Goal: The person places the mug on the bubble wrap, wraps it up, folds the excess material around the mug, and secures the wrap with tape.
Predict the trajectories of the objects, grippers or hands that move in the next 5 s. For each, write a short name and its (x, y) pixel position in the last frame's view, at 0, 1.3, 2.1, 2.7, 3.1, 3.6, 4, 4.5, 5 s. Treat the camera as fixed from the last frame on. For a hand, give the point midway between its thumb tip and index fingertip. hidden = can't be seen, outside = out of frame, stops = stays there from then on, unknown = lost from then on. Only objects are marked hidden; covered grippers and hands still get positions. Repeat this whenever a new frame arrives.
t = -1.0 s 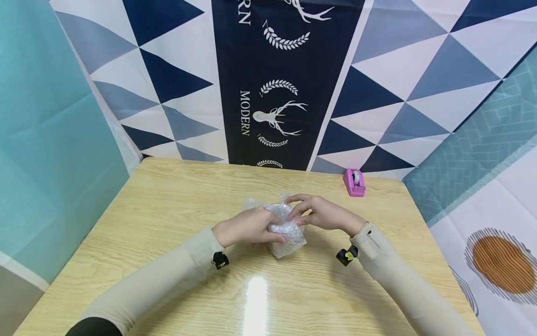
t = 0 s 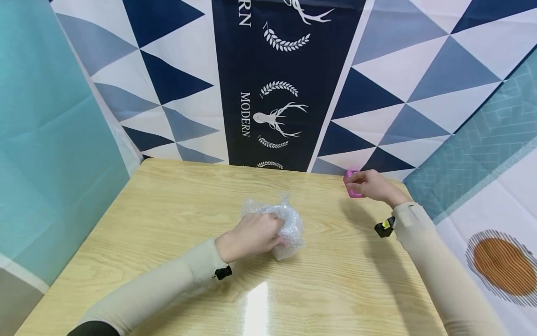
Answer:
right hand: (355, 186) (371, 191) stops

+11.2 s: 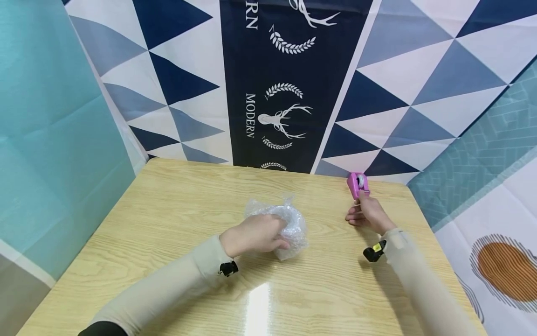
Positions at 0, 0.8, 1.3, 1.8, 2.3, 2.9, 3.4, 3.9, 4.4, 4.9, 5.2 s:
strip of clear tape: (359, 192) (317, 187) (301, 192) (288, 214) (284, 207) (281, 200) (278, 204) stops
left hand: (295, 241) (297, 220) (302, 206) (292, 214) (285, 209) (275, 205) stops
right hand: (364, 198) (326, 195) (311, 200) (300, 216) (299, 211) (302, 201) (293, 205) stops

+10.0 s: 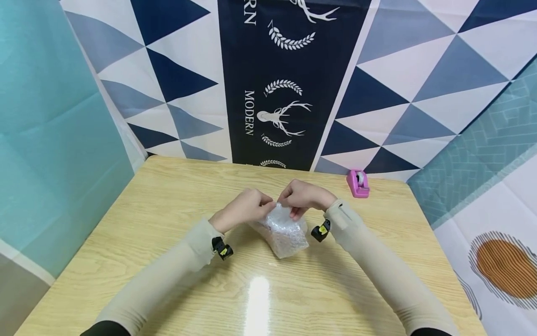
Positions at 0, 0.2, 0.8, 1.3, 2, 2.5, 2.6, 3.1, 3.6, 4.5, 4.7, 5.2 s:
right hand: (289, 207) (289, 210) (288, 212) (288, 212) (289, 212) (287, 204) (291, 201) (327, 184) (368, 179) (373, 188) (374, 185) (372, 184)

